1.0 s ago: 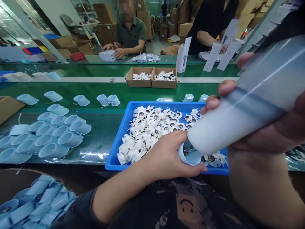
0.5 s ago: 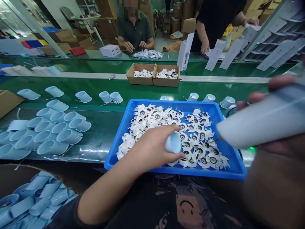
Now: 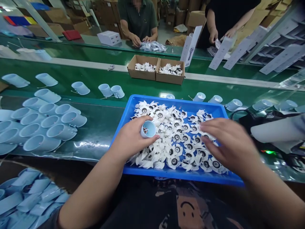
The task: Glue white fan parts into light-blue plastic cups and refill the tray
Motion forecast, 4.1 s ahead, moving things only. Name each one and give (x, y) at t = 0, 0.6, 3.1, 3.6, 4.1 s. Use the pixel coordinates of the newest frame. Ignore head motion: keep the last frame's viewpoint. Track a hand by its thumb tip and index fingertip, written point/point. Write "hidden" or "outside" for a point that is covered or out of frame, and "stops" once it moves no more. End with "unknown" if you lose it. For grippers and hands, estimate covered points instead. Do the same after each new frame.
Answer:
light-blue plastic cup: (148, 130) (144, 127) (162, 89) stops
light-blue plastic cup: (118, 92) (118, 92) (133, 73) (154, 138) (192, 163)
left hand: (158, 135)/(153, 120) (153, 133)/(146, 116) (136, 83)/(134, 71) (152, 155)/(160, 129) (201, 187)/(201, 143)
right hand: (204, 140)/(196, 129) (170, 133)/(166, 130) unknown

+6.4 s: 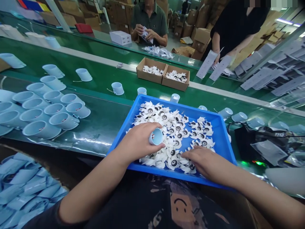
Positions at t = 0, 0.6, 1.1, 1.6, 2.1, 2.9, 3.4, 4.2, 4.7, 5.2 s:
white glue dispenser with green lid: (288, 180) (288, 180) (288, 180) (288, 180) (288, 180) (288, 180) (296, 163) outside (298, 151) (285, 171)
light-blue plastic cup: (156, 137) (153, 133) (169, 144) (182, 155) (196, 155) (187, 98) stops
light-blue plastic cup: (118, 88) (118, 88) (118, 88) (118, 88) (118, 88) (118, 88) (154, 85) (223, 172) (202, 164) (157, 129)
white fan part: hidden (177, 153) (203, 148) (186, 154) hidden hidden hidden hidden hidden hidden
left hand: (163, 145)/(162, 128) (162, 140)/(158, 124) (167, 155)/(171, 132) (182, 165)/(188, 143) (188, 159)/(201, 145) (165, 95)/(163, 91) (154, 94)/(150, 82) (233, 193)/(222, 166) (207, 187)/(205, 147) (165, 136)/(160, 122)
right hand: (194, 162)/(180, 159) (183, 164)/(177, 161) (209, 154)/(200, 145) (190, 158)/(184, 150) (189, 154)/(187, 154) unknown

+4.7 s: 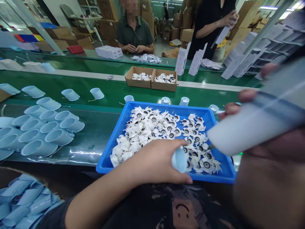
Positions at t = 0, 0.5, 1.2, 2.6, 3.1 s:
white glue dispenser with green lid: (258, 133) (257, 155) stops
light-blue plastic cup: (179, 160) (142, 134) (146, 139) (168, 153) (172, 153)
left hand: (190, 182)/(189, 143) (151, 138)/(146, 125) (150, 142)/(146, 128) (172, 161)/(174, 139) (175, 154)/(179, 137)

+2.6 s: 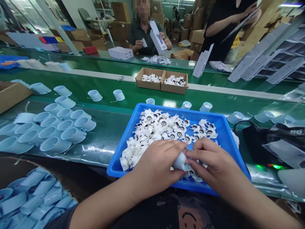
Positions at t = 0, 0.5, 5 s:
light-blue plastic cup: (180, 161) (186, 160) (185, 106)
light-blue plastic cup: (151, 102) (151, 102) (148, 134)
left hand: (185, 170)/(189, 148) (189, 164)/(195, 146) (159, 137)/(156, 126)
right hand: (190, 158)/(183, 158) (192, 158)/(188, 156) (208, 152)/(200, 148)

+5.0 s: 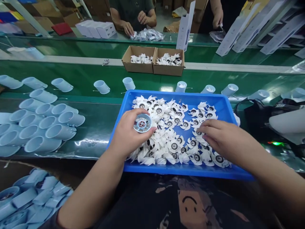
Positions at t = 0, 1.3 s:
light-blue plastic cup: (142, 123) (157, 135)
white fan part: (199, 132) (210, 137)
left hand: (153, 127)/(149, 115) (166, 146)/(159, 118)
right hand: (207, 137)/(199, 133) (219, 142)/(204, 132)

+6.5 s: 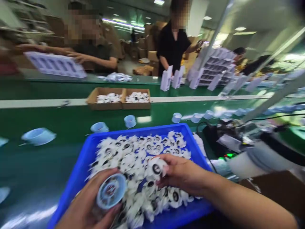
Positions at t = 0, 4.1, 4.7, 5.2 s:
white glue dispenser with green lid: (269, 156) hidden hidden (239, 140)
light-blue plastic cup: hidden (177, 209) (124, 192) (116, 190)

